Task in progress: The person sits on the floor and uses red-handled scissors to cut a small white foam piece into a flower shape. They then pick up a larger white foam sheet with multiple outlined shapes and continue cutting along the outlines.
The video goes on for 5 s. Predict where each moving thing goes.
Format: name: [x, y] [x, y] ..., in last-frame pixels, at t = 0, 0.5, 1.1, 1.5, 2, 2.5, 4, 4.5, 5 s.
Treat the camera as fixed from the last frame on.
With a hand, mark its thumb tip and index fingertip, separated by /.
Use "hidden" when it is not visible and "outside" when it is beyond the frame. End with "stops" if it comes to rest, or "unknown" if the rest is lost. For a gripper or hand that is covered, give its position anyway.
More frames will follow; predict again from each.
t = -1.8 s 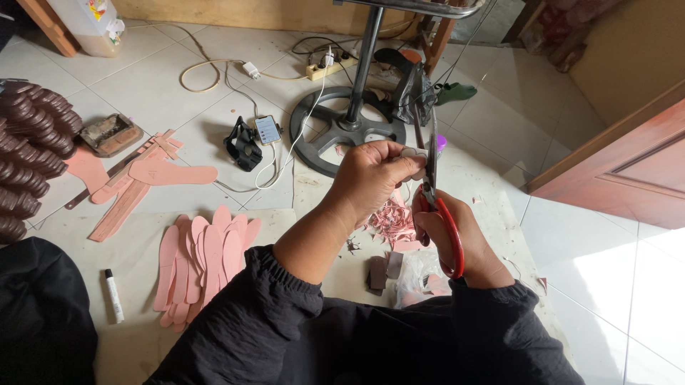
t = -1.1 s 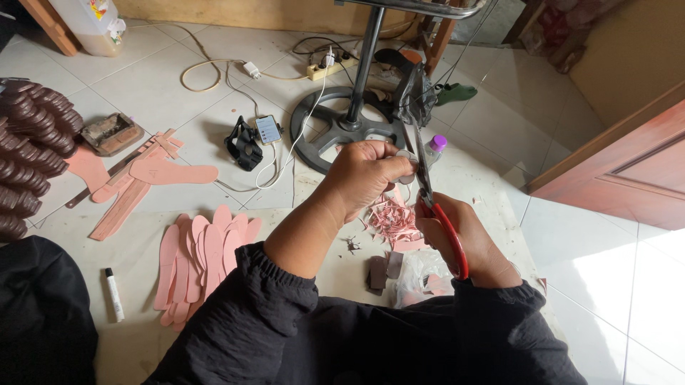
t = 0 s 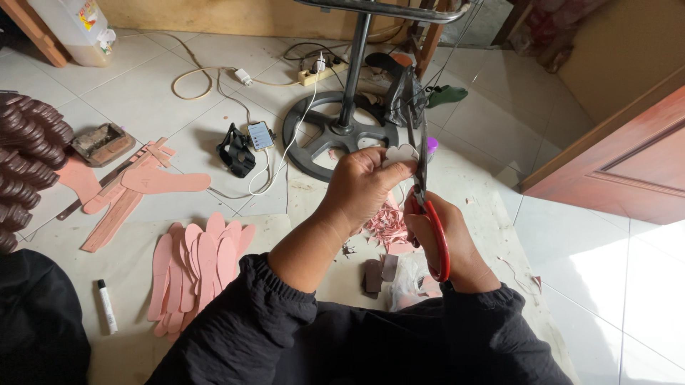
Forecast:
small flower-shaped foam piece: [401, 156] [400, 154] [400, 153] [400, 157] [394, 155] [389, 161] [402, 164] [407, 168] [413, 173]
left hand: [409, 164]/[414, 161] [409, 159]/[414, 159] [409, 162]/[413, 165] [408, 166]/[408, 172] [402, 166]/[401, 173] [398, 173]/[395, 178] [404, 168]/[405, 165] [406, 164]/[408, 162] [407, 169]/[410, 160]

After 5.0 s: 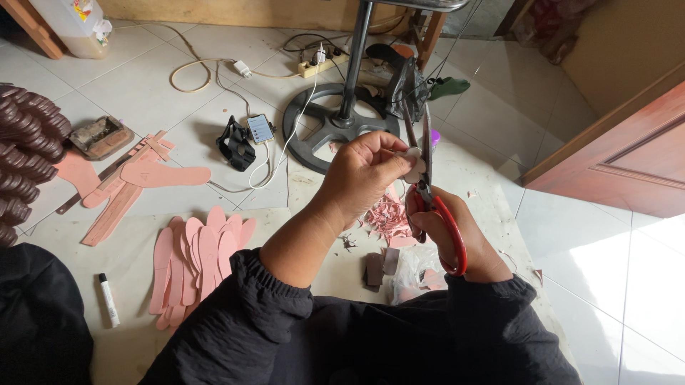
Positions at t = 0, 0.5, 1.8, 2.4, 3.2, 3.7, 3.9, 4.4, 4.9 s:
red-handled scissors: [425, 189] [421, 191] [433, 190] [466, 189] [528, 287] [542, 317] [569, 346] [593, 370] outside
small flower-shaped foam piece: [413, 165] [408, 169] [419, 165] [416, 166] [311, 236] [266, 267] stops
foam sheet with flower outlines: [374, 269] [374, 269] [374, 269] [374, 269] [374, 269] [374, 269] [374, 269] [374, 269] [388, 267]
left hand: [407, 161]/[410, 152] [403, 163]/[407, 158] [414, 158]/[419, 154] [412, 164]/[419, 148] [256, 240]/[256, 231] [321, 294]/[300, 262] [356, 279]/[322, 257] [391, 261]/[379, 236] [379, 304]/[365, 268]
right hand: [417, 218]/[415, 219] [416, 224]/[410, 225] [425, 214]/[424, 218] [455, 205]/[449, 224] [505, 312]/[503, 311] [516, 332]/[520, 321] [530, 349]/[537, 334] [536, 378]/[551, 347] outside/[450, 383]

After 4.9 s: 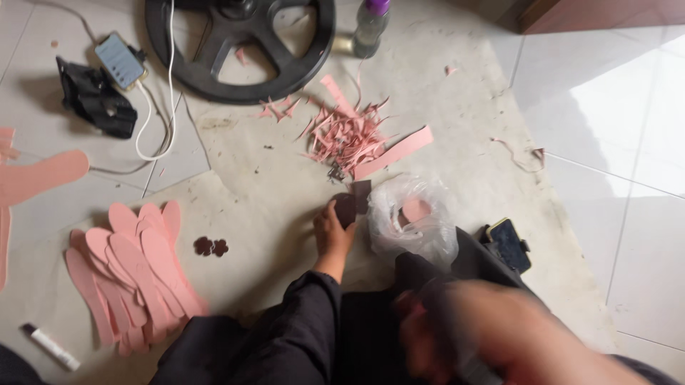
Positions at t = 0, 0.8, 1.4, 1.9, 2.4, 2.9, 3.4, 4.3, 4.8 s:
red-handled scissors: [455, 337] [424, 200] [397, 78] outside [323, 95] [349, 103] [375, 104] [365, 111] [370, 117]
foam sheet with flower outlines: [345, 210] [326, 201] [279, 188] hidden hidden hidden hidden hidden hidden
left hand: [359, 217]/[333, 186] [337, 169]/[332, 168] [318, 118]/[316, 115] [279, 82]/[291, 70] [231, 57]/[242, 46] [281, 72]/[302, 67] [314, 71]/[337, 70] [294, 74]/[314, 72] [290, 73]/[311, 72]
right hand: [458, 362]/[439, 322] [381, 278]/[385, 262] [363, 111]/[379, 117] [271, 24]/[293, 30] [307, 145]/[313, 141] [340, 149]/[337, 147] [365, 152]/[366, 146] [354, 158]/[363, 158] [365, 163]/[369, 161]

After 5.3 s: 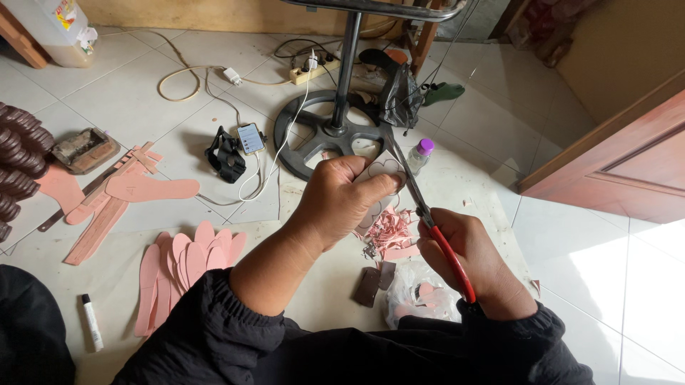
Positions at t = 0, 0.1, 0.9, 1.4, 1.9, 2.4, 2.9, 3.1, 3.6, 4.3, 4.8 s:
red-handled scissors: [426, 216] [427, 216] [425, 200] [427, 205] [430, 208] [428, 211] [427, 211] [426, 212] [424, 212] [426, 213] [420, 215]
foam sheet with flower outlines: [380, 189] [379, 189] [383, 154] [385, 163] [383, 162] [380, 163] [375, 166] [372, 165] [371, 163] [377, 170] [375, 186]
left hand: [394, 179]/[398, 181] [392, 182]/[396, 182] [407, 167]/[407, 165] [410, 176]/[415, 172] [406, 177]/[412, 172] [403, 180]/[410, 173] [396, 184]/[402, 184] [393, 184]/[400, 184] [396, 175]/[397, 164] [366, 153]/[359, 151] [394, 188]/[389, 183]
right hand: [424, 243]/[428, 245] [424, 243]/[428, 244] [416, 222]/[414, 232] [416, 229]/[414, 234] [418, 233]/[422, 237] [417, 238]/[419, 234] [420, 240]/[423, 239] [419, 242]/[424, 242] [416, 241]/[422, 241] [422, 241]/[428, 243] [423, 249]/[423, 249]

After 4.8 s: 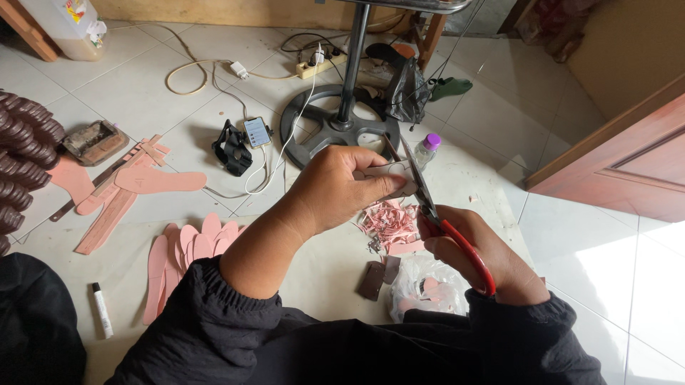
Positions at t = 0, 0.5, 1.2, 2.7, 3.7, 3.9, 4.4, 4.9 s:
red-handled scissors: [428, 210] [426, 210] [430, 211] [433, 207] [442, 189] [434, 196] [432, 204] [435, 202]
foam sheet with flower outlines: [383, 180] [383, 182] [394, 199] [393, 200] [404, 156] [394, 160] [391, 166] [394, 166]
left hand: [403, 182]/[397, 177] [404, 188]/[399, 188] [407, 186]/[405, 185] [408, 177]/[407, 179] [423, 179]/[419, 164] [417, 167]/[417, 167] [408, 173]/[414, 168] [413, 173]/[419, 168]
right hand: [431, 243]/[430, 244] [426, 245]/[428, 243] [427, 245]/[427, 239] [429, 238]/[435, 240] [433, 213]/[430, 219] [427, 217]/[423, 224] [421, 231]/[420, 232] [426, 227]/[426, 233]

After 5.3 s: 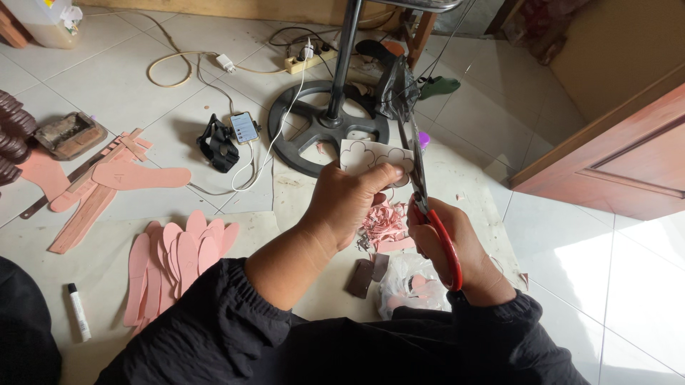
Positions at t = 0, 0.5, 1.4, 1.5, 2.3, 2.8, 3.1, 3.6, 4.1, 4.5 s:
foam sheet with flower outlines: [377, 161] [376, 160] [381, 159] [383, 144] [376, 142] [375, 141] [378, 139] [384, 144] stops
left hand: [395, 169]/[400, 170] [392, 173]/[396, 178] [402, 180]/[399, 178] [407, 178]/[400, 177] [392, 171]/[393, 177] [388, 173]/[394, 175] [391, 170]/[391, 172] [394, 180]/[396, 178] [389, 182]/[390, 179] [389, 175]/[392, 174]
right hand: [414, 229]/[416, 232] [414, 233]/[417, 232] [415, 226]/[417, 230] [416, 223]/[419, 227] [407, 236]/[412, 234] [414, 238]/[419, 238] [410, 236]/[414, 235] [412, 241]/[414, 238] stops

